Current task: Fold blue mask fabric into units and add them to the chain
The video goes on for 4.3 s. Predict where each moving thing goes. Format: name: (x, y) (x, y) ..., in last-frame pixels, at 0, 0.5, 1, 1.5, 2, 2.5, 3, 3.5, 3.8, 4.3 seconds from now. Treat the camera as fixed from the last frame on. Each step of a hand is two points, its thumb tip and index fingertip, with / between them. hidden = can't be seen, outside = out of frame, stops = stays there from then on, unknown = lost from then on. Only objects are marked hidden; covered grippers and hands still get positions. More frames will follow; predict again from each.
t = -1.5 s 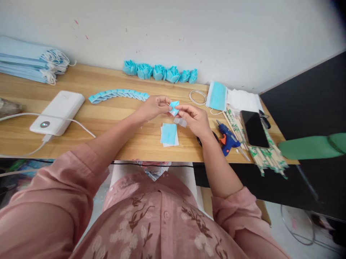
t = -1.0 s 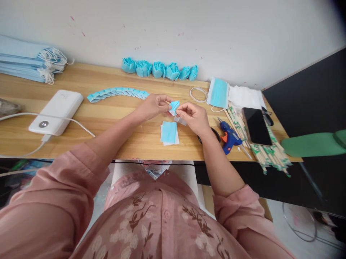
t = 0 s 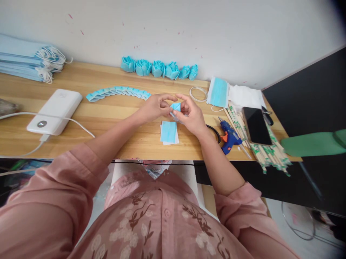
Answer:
folded blue mask fabric petal: (176, 109) (177, 108) (179, 105) (180, 106) (179, 107) (178, 106) (178, 108) (177, 105) (174, 98) (172, 96)
left hand: (173, 110)/(177, 102) (176, 112)/(176, 87) (178, 113)/(174, 113) (179, 113)/(172, 115) (178, 112)/(169, 116) (178, 111)/(169, 115) (179, 111)/(169, 114) (177, 108)/(168, 112) (173, 102)/(165, 107) (173, 100)/(164, 106)
right hand: (172, 111)/(174, 96) (173, 110)/(173, 104) (176, 107)/(179, 108) (176, 106)/(178, 109) (180, 105)/(178, 105) (178, 107)/(178, 110) (180, 103)/(182, 108) (180, 98)/(183, 101) (203, 99)/(204, 104) (197, 120)/(194, 122)

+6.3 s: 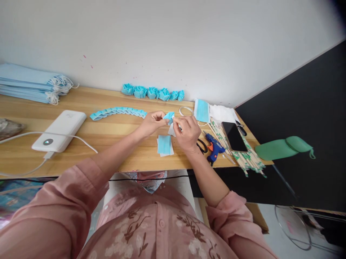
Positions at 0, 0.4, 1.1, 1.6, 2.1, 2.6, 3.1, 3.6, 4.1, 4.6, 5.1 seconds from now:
right hand: (176, 120)/(172, 121) (174, 119)/(170, 121) (181, 119)/(174, 111) (175, 118)/(173, 111) (171, 118)/(169, 114) (176, 113)/(172, 117) (194, 121)/(191, 117) (184, 127)/(181, 127) (185, 124)/(182, 123) (184, 121)/(181, 116) (173, 120)/(173, 109)

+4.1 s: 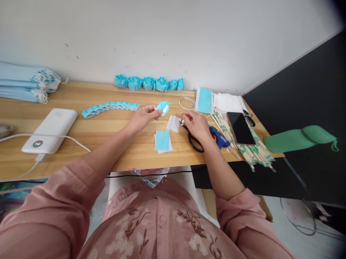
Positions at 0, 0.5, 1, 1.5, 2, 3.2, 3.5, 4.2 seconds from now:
left hand: (164, 111)/(158, 116) (165, 112)/(158, 117) (167, 116)/(162, 120) (167, 116)/(161, 120) (168, 116)/(164, 120) (165, 114)/(159, 118) (166, 111)/(162, 114) (166, 114)/(166, 116)
right hand: (184, 117)/(182, 116) (183, 114)/(180, 108) (169, 113)/(170, 101) (168, 113)/(168, 102) (166, 116)/(167, 103) (182, 118)/(180, 119) (181, 114)/(179, 115) (174, 119)/(169, 120)

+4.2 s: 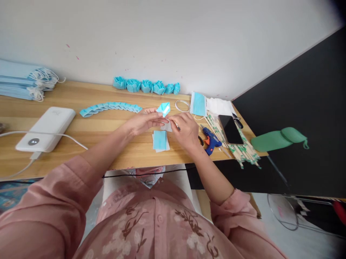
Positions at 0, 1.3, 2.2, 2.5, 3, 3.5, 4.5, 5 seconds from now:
folded blue mask fabric petal: (164, 109) (167, 120) (166, 125) (165, 124) (166, 125) (166, 124) (166, 124) (165, 119)
left hand: (164, 114)/(164, 116) (166, 125)/(163, 126) (163, 128)/(162, 130) (163, 128)/(162, 129) (163, 127)/(162, 129) (163, 127)/(162, 129) (165, 125)/(162, 129) (164, 122)/(159, 125)
right hand: (172, 120)/(167, 120) (177, 116)/(180, 118) (165, 120)/(166, 123) (164, 120)/(166, 123) (164, 120)/(165, 123) (164, 119)/(163, 121) (166, 120)/(164, 121) (165, 113)/(161, 100)

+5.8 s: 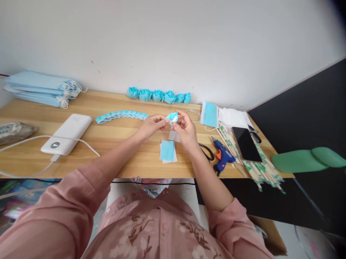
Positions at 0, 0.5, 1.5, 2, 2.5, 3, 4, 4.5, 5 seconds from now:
folded blue mask fabric petal: (172, 117) (172, 122) (170, 119) (169, 123) (167, 127) (167, 123) (139, 151) stops
blue and white mask fabric rectangle: (174, 136) (174, 136) (174, 136) (174, 136) (174, 136) (174, 136) (175, 134) (179, 118) (167, 118)
left hand: (173, 120)/(167, 125) (172, 122)/(167, 126) (170, 120)/(166, 123) (172, 122)/(167, 123) (173, 120)/(168, 124) (165, 112)/(166, 115) (151, 101)/(153, 102) (164, 113)/(165, 114) (168, 122)/(168, 110)
right hand: (172, 123)/(174, 111) (175, 121)/(176, 112) (172, 122)/(172, 114) (170, 126)/(171, 116) (168, 126)/(170, 117) (170, 125)/(172, 116) (181, 136)/(177, 134) (182, 124)/(183, 125) (179, 115)/(172, 121)

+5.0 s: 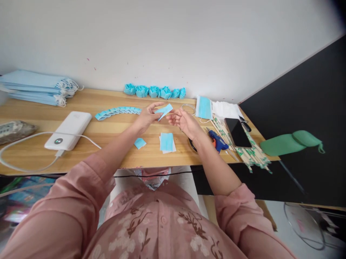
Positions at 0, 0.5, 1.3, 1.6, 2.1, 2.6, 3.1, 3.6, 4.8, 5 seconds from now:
blue and white mask fabric rectangle: (164, 112) (171, 110) (166, 103) (163, 106) (160, 109) (161, 111) (158, 105) (163, 104) (165, 108) (165, 108)
left hand: (165, 115)/(165, 104) (162, 111)/(161, 102) (160, 101)/(170, 117) (159, 101)/(166, 109) (158, 107)/(160, 109) (162, 108)/(163, 110) (156, 103)/(158, 105) (159, 103)/(163, 105) (166, 111)/(162, 102) (163, 111)/(161, 103)

